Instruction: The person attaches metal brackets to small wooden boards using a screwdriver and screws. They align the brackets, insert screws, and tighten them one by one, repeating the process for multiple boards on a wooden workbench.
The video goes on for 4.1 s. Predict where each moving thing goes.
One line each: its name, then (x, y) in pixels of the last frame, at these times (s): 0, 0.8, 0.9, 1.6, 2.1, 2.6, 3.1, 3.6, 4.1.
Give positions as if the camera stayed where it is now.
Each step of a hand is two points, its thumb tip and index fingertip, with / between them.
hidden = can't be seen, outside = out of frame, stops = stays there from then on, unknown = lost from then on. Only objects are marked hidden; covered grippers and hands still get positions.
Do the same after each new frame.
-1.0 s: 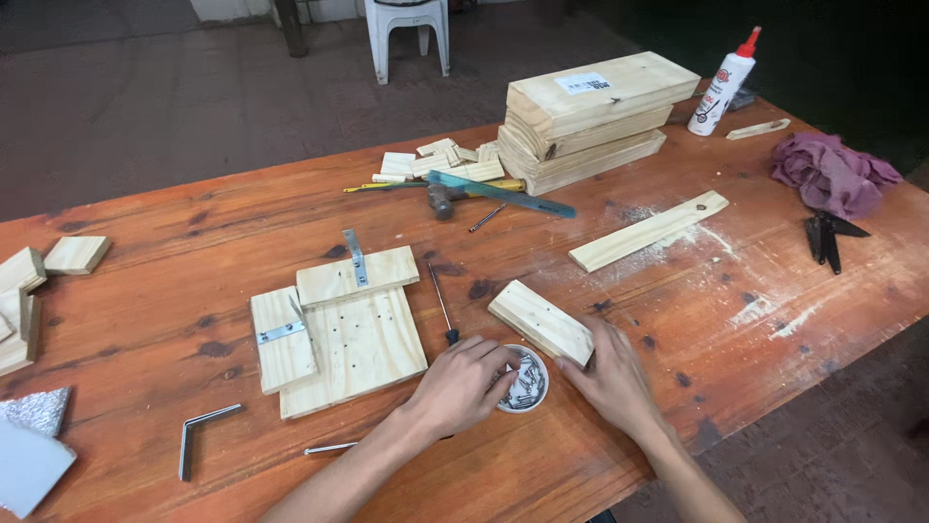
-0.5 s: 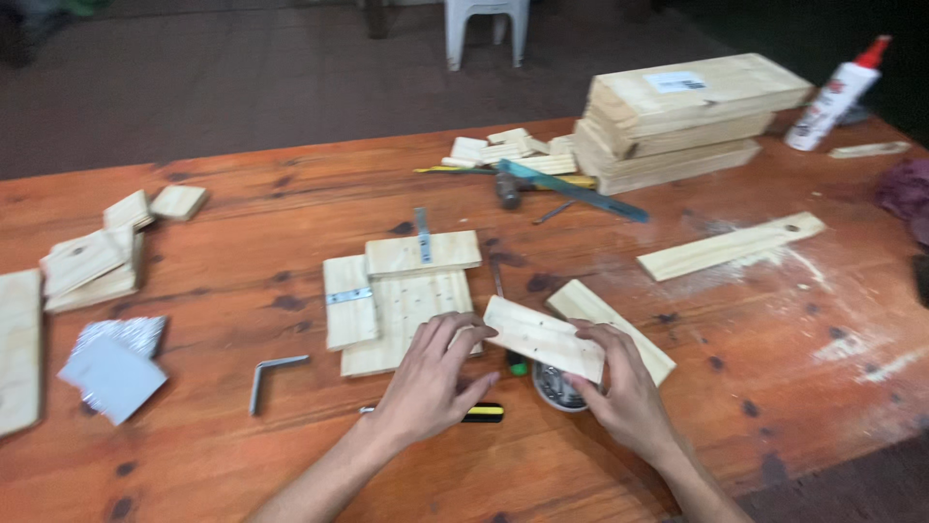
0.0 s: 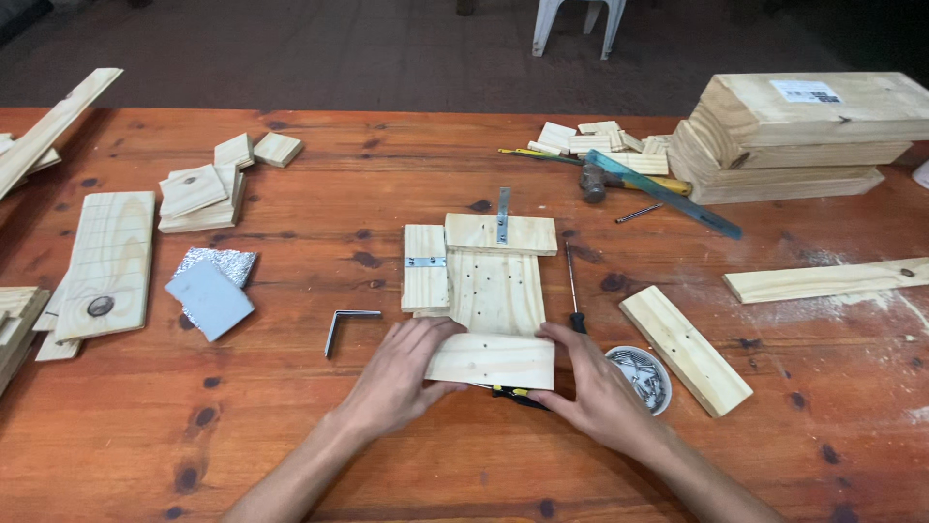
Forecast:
short pine board with drilled holes: (491, 360) (473, 354) (476, 366) (480, 395) stops
yellow and black screwdriver: (505, 392) (512, 404) (514, 394) (509, 353) (507, 350) (514, 351) (564, 352) stops
left hand: (467, 388)/(462, 333) (450, 382)/(438, 330) (452, 394)/(444, 337) (451, 438)/(444, 370) (454, 435)/(447, 373) (483, 399)/(465, 362) (590, 347)/(565, 327) (603, 286)/(597, 278) (591, 280)/(587, 272)
right hand: (532, 395)/(543, 330) (542, 416)/(539, 404) (549, 408)/(540, 395) (539, 370)/(532, 354) (531, 367)/(527, 348) (536, 368)/(533, 349) (629, 351)/(627, 344) (624, 277)/(623, 265) (630, 242)/(627, 219)

